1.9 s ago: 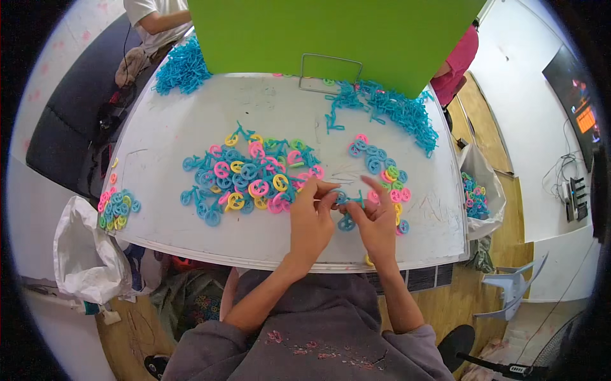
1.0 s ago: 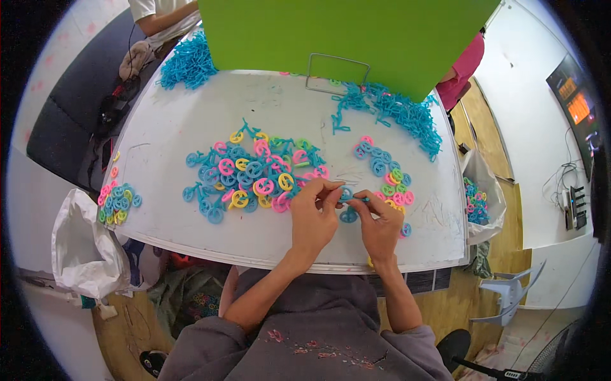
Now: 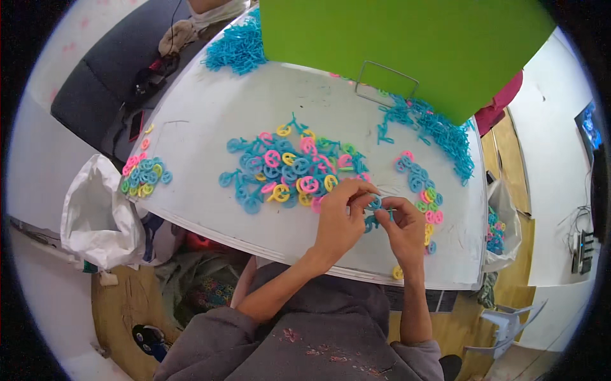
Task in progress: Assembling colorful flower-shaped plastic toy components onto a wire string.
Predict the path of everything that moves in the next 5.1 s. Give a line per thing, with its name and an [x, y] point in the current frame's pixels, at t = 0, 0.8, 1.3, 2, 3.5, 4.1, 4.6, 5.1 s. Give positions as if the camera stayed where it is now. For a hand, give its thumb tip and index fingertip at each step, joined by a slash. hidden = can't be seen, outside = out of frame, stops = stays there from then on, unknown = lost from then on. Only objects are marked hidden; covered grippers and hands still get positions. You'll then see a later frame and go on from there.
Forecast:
heap of colorful assembled toys: [289, 169] [297, 161] [284, 163] [514, 180] hidden hidden hidden hidden
small bunch of colorful assembled toys: hidden hidden hidden [431, 136] [322, 127] [396, 121] [504, 218] [507, 233]
left hand: [365, 195]/[372, 191] [292, 163]/[272, 143] [277, 162]/[267, 148] [530, 187]/[532, 167] [322, 170]/[314, 144] [380, 149]/[379, 139] [507, 237]/[515, 213] [492, 234]/[499, 231]
right hand: [377, 212]/[380, 205] [309, 161]/[323, 149] [304, 161]/[308, 147] [530, 203]/[533, 193] [373, 171]/[378, 154] [386, 163]/[367, 144] [501, 233]/[497, 212] [501, 224]/[503, 232]

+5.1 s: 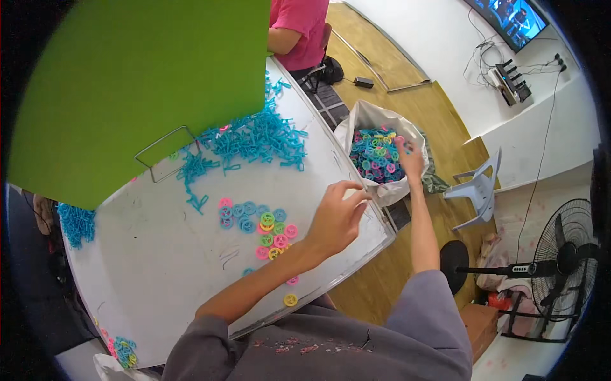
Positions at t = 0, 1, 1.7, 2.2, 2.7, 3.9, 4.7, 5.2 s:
white sack of colorful toys: [380, 152] [389, 169] [390, 157] [388, 162] stops
pile of colorful plastic wheels: [267, 231] [267, 231] [267, 231] [267, 241] [261, 245] [271, 255] stops
large pile of teal plastic frames: [248, 143] [248, 143] [248, 143] [248, 143] [248, 143] [245, 167] [254, 186] [255, 186]
left hand: [362, 206]/[368, 198] [358, 161]/[353, 156] [325, 314]/[332, 299] [256, 238]/[252, 218] [298, 277]/[270, 247] [239, 167]/[224, 141] [234, 163]/[226, 146] [232, 161]/[225, 145]
right hand: [390, 143]/[401, 143] [407, 210]/[414, 205] [411, 188]/[425, 185] [264, 252]/[260, 222] [268, 237]/[257, 230] [248, 153]/[250, 134] [252, 147]/[250, 140] [268, 127]/[270, 126]

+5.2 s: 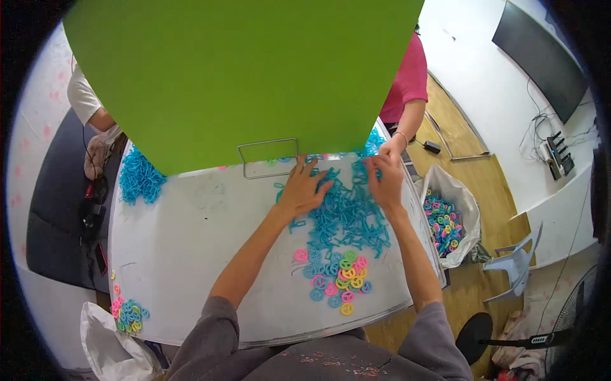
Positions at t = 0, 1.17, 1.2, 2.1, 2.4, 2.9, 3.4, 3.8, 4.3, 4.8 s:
pile of colorful plastic wheels: [338, 275] [338, 275] [338, 275] [323, 294] [319, 301] [311, 325] stops
large pile of teal plastic frames: [344, 210] [330, 204] [331, 205] [330, 213] stops
teal toy bicycle frame: hidden hidden hidden hidden hidden hidden [299, 265] [299, 266] [338, 262] [333, 274]
left hand: [326, 184]/[323, 168] [314, 230]/[305, 201] [313, 232]/[303, 203] [310, 282]/[309, 270] [305, 277]/[303, 265] [292, 270]/[288, 254] [278, 258]/[283, 255] [277, 263]/[284, 258] [302, 275]/[302, 269] [299, 281]/[297, 273]
right hand: [369, 163]/[370, 163] [373, 221]/[379, 194] [367, 236]/[377, 205] [336, 274]/[335, 264] [328, 266]/[328, 258] [318, 247]/[320, 238] [305, 272]/[306, 253] [310, 268]/[306, 256] [335, 264]/[332, 262] [329, 281]/[331, 273]

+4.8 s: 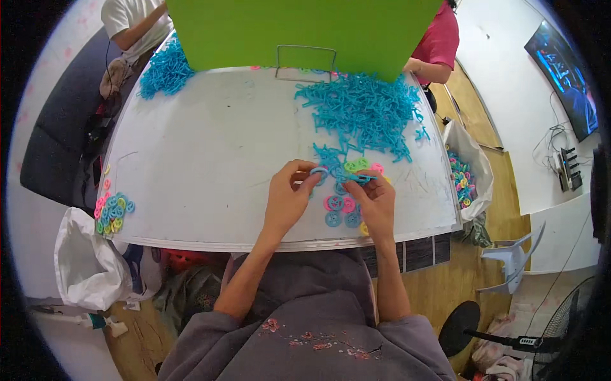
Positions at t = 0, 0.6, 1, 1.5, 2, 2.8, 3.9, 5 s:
teal toy bicycle frame: [355, 177] [340, 190] [341, 184] [341, 187] [337, 185] [336, 182] [350, 195] [336, 195]
blue plastic wheel: [319, 175] [316, 186] [324, 183] [325, 186] [322, 183] [319, 189] hidden hidden
left hand: [318, 177]/[317, 168] [315, 185]/[317, 180] [313, 185]/[325, 170] [311, 181]/[320, 176] [310, 180]/[318, 175] [317, 191]/[320, 182] [318, 191]/[315, 188] [313, 193]/[321, 187]
right hand: [350, 184]/[353, 176] [334, 194]/[338, 191] [333, 189]/[337, 184] [338, 185]/[333, 188] [332, 183]/[331, 188] [333, 188]/[339, 182] [338, 191]/[332, 187] [325, 198]/[330, 194]

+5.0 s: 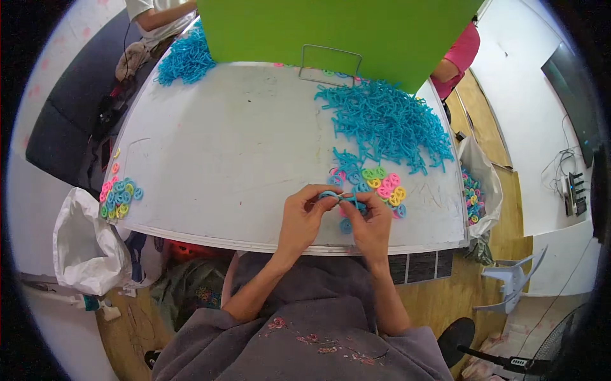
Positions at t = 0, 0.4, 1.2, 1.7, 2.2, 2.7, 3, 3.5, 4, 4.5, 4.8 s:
teal toy bicycle frame: [353, 201] [351, 201] [347, 198] [346, 199] [342, 203] [236, 180] [231, 184] stops
blue plastic wheel: hidden hidden [342, 219] [339, 221] [339, 219] [242, 193] [230, 201] stops
blue plastic wheel: [329, 196] [331, 197] [331, 194] [330, 197] [326, 202] [219, 177] stops
teal toy bicycle frame: hidden hidden hidden hidden hidden hidden hidden [352, 160] [354, 160] [361, 178] [347, 187]
left hand: [330, 197]/[338, 191] [325, 199]/[337, 189] [323, 189]/[327, 185] [325, 194]/[329, 187] [320, 196]/[324, 192] [225, 181]/[224, 167] [296, 176]/[294, 152] [341, 157]/[340, 144] [341, 164]/[337, 158] [327, 175]/[327, 173] [325, 181]/[330, 180]
right hand: [341, 203]/[346, 199] [339, 202]/[342, 199] [343, 198]/[344, 195] [340, 199]/[341, 199] [338, 205]/[340, 198] [361, 164]/[359, 148] [363, 149]/[362, 142] [360, 158]/[354, 151] [361, 161]/[359, 151] [357, 178]/[353, 173] [346, 189]/[344, 180]

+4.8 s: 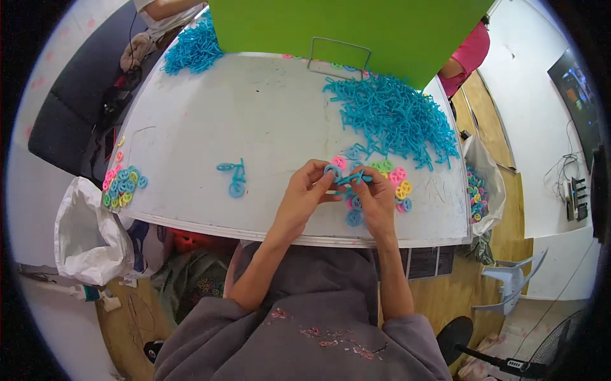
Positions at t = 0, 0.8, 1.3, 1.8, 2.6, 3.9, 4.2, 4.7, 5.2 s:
teal toy bicycle frame: [354, 178] [348, 176] [348, 171] [346, 173] [346, 175] [372, 176] [366, 180] [362, 180] [360, 175]
blue plastic wheel: [332, 173] [327, 174] [328, 170] [329, 167] [331, 171] [348, 191] [347, 189] [344, 190] [342, 192]
left hand: [334, 171]/[338, 171] [321, 177]/[324, 174] [321, 171]/[325, 167] [323, 166]/[328, 154] [325, 167]/[333, 162] [343, 171]/[345, 168] [342, 172]/[346, 171] [340, 173]/[347, 166] [334, 170]/[347, 160]
right hand: [353, 180]/[351, 171] [338, 175]/[341, 174] [340, 170]/[343, 162] [340, 174]/[342, 166] [341, 173]/[345, 166] [370, 179]/[371, 170] [364, 185]/[366, 175] [355, 184]/[357, 177] [352, 177]/[348, 174]

